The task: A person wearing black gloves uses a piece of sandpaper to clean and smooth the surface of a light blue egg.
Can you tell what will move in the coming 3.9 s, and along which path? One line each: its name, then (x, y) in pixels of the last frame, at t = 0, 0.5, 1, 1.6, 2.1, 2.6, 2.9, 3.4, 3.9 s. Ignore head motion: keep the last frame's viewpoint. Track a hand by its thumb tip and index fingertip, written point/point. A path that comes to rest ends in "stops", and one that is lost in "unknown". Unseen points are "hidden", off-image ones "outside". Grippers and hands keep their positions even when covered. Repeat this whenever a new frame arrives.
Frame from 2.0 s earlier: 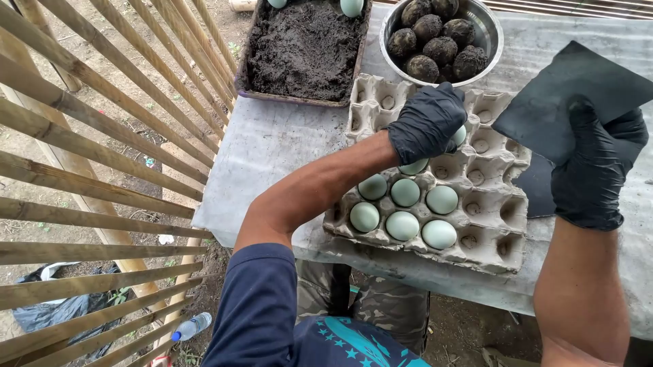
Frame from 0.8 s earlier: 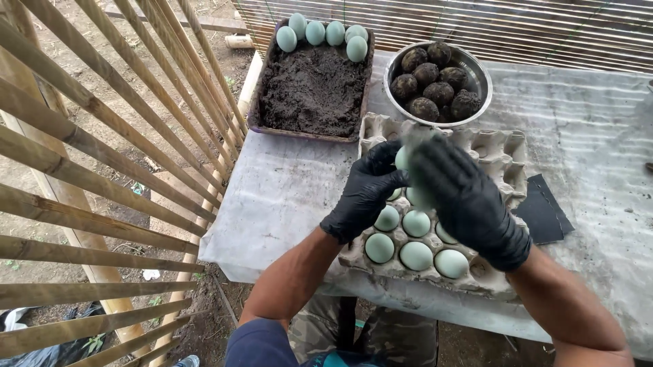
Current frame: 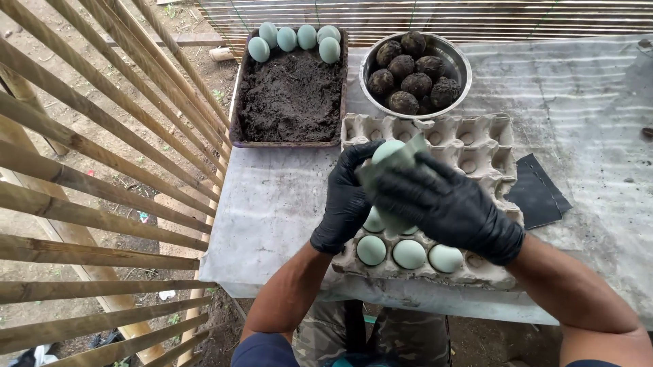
light blue egg: (389, 156) (385, 164) (383, 153) (382, 153) (377, 152) (386, 162) (383, 156) (383, 170) hidden
sandpaper sheet with green backing: (394, 183) (412, 157) (382, 183) (398, 164) (380, 189) (400, 185) (388, 190) (408, 175) (402, 164)
left hand: (389, 173)/(372, 141) (383, 181)/(384, 142) (370, 160)/(381, 138) (370, 157)/(383, 135) (365, 159)/(377, 135) (366, 166)/(377, 141) (368, 163)/(378, 138) (385, 173)/(388, 143) (380, 164)/(399, 143)
right hand: (402, 211)/(375, 200) (418, 186)/(393, 162) (390, 212)/(360, 206) (398, 207)/(380, 199) (384, 225)/(361, 218) (404, 206)/(381, 199) (385, 218)/(362, 210) (418, 197)/(388, 174) (418, 180)/(388, 163)

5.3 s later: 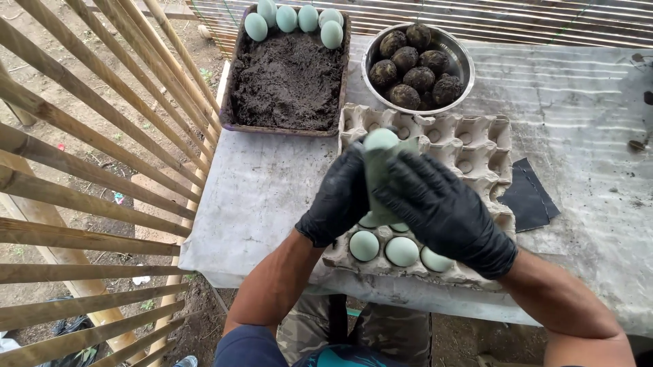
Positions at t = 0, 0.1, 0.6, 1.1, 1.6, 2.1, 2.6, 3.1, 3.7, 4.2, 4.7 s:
light blue egg: (381, 144) (374, 141) (384, 159) (384, 155) (384, 150) (386, 153) (383, 146) (379, 143) (374, 153) hidden hidden
sandpaper sheet with green backing: (390, 180) (386, 184) (403, 170) (399, 164) (397, 167) (381, 179) (388, 173) (388, 171) (394, 162) (402, 157) (399, 160)
left hand: (358, 146)/(385, 140) (352, 142)/(373, 128) (377, 164)/(390, 134) (371, 151)/(396, 136) (371, 145)/(394, 132) (370, 137)/(389, 126) (378, 127)/(393, 121) (379, 134)/(391, 130) (372, 143)/(384, 132) (378, 148)/(392, 133) (374, 158)/(385, 135)
right hand: (408, 192)/(374, 188) (396, 203)/(376, 186) (416, 190)/(396, 169) (407, 188)/(378, 184) (408, 192)/(369, 200) (399, 211)/(368, 212) (404, 200)/(372, 202) (393, 208)/(372, 198) (403, 192)/(383, 172) (403, 191)/(382, 172) (407, 195)/(382, 174)

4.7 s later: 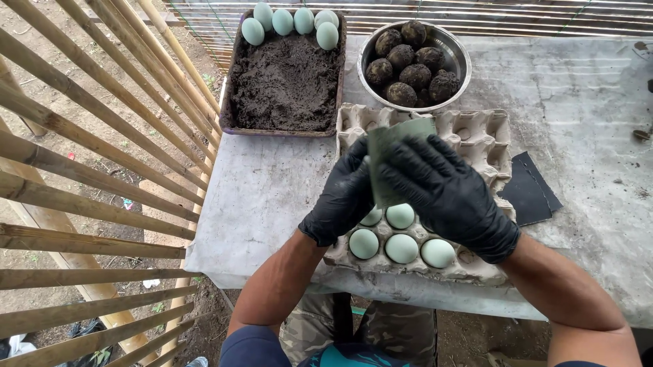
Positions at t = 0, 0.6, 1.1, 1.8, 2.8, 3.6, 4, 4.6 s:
light blue egg: hidden (368, 145) (373, 140) (378, 133) (374, 135) hidden hidden (378, 132)
left hand: (371, 156)/(382, 134) (366, 147)/(378, 129) (394, 179)/(400, 144) (379, 166)/(383, 139) (368, 147)/(378, 136) (376, 144)/(385, 142) (388, 170)/(394, 139) (367, 150)/(379, 133)
right hand: (405, 192)/(379, 172) (404, 187)/(382, 167) (415, 193)/(390, 160) (403, 192)/(379, 177) (406, 185)/(377, 174) (406, 181)/(380, 165) (414, 192)/(392, 160) (400, 183)/(380, 163)

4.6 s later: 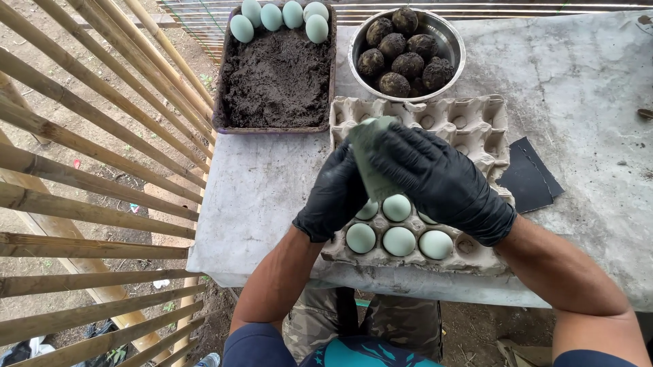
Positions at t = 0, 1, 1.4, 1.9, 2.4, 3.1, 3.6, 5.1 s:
light blue egg: (369, 124) hidden hidden (366, 129) (369, 133) (363, 130) (364, 145) (358, 152)
sandpaper sheet with green backing: (377, 156) (386, 154) (394, 148) (388, 151) (379, 164) (375, 154) (392, 143) (375, 154)
left hand: (358, 143)/(370, 125) (382, 160)/(380, 127) (392, 170)/(389, 134) (358, 136)/(367, 119) (359, 143)/(367, 121) (356, 128)/(369, 114) (354, 130)/(372, 121) (345, 132)/(372, 128)
right hand: (393, 175)/(372, 157) (402, 188)/(376, 155) (405, 181)/(385, 148) (405, 173)/(382, 145) (389, 191)/(363, 178) (389, 186)/(363, 177) (401, 173)/(376, 157) (398, 180)/(374, 156)

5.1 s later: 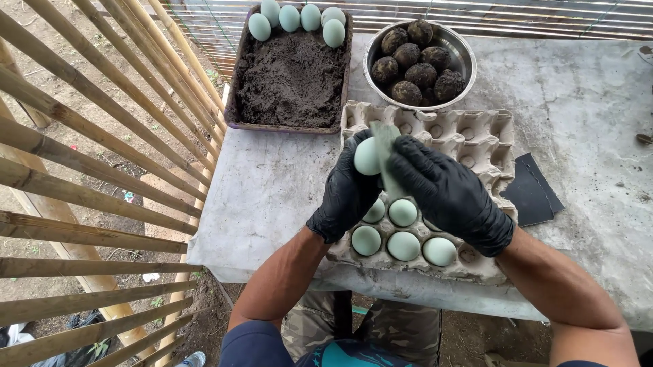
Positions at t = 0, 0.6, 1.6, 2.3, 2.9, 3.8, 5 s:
light blue egg: (370, 156) (375, 144) (376, 148) (381, 163) (383, 158) hidden (383, 139)
sandpaper sheet with green backing: (389, 158) (379, 169) (394, 165) (397, 158) (401, 153) (402, 152) (397, 158)
left hand: (359, 135)/(385, 133) (359, 136)/(383, 135) (371, 142)/(395, 142) (375, 132)/(397, 138) (377, 133)/(393, 131) (380, 149)/(391, 133) (380, 139)/(390, 130)
right hand: (409, 185)/(388, 160) (394, 212)/(371, 201) (400, 198)/(374, 193) (409, 186)/(386, 163) (416, 176)/(391, 157) (415, 184)/(387, 167) (406, 199)/(376, 191)

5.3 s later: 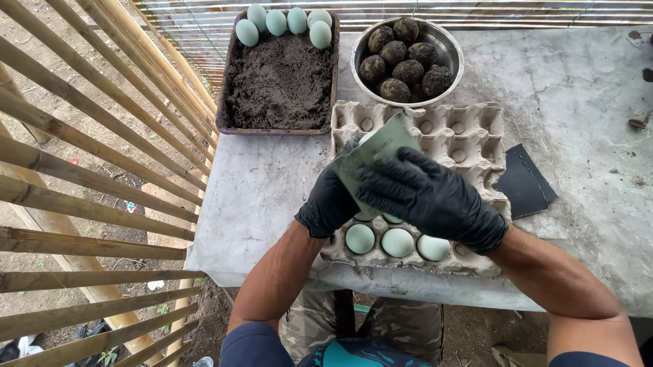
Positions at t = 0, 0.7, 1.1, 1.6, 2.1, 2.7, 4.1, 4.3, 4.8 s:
light blue egg: (371, 145) (378, 161) (373, 162) (380, 158) (388, 154) (385, 154) (363, 136) (370, 141) (387, 156)
sandpaper sheet with green backing: (377, 160) (391, 139) (385, 147) (382, 154) (394, 138) (393, 138) (385, 149) (397, 133) (394, 130)
left hand: (365, 140)/(376, 130) (371, 142)/(381, 134) (367, 142)/(377, 136) (363, 139)/(372, 132) (374, 148)/(382, 133) (370, 149)/(379, 135) (364, 140)/(370, 124) (362, 142)/(368, 127) (373, 153)/(381, 133)
right hand: (390, 203)/(361, 194) (408, 166)/(385, 141) (404, 182)/(375, 156) (396, 182)/(375, 165) (401, 162)/(382, 133) (407, 161)/(387, 134) (390, 186)/(361, 178) (397, 172)/(372, 153) (408, 164)/(386, 135)

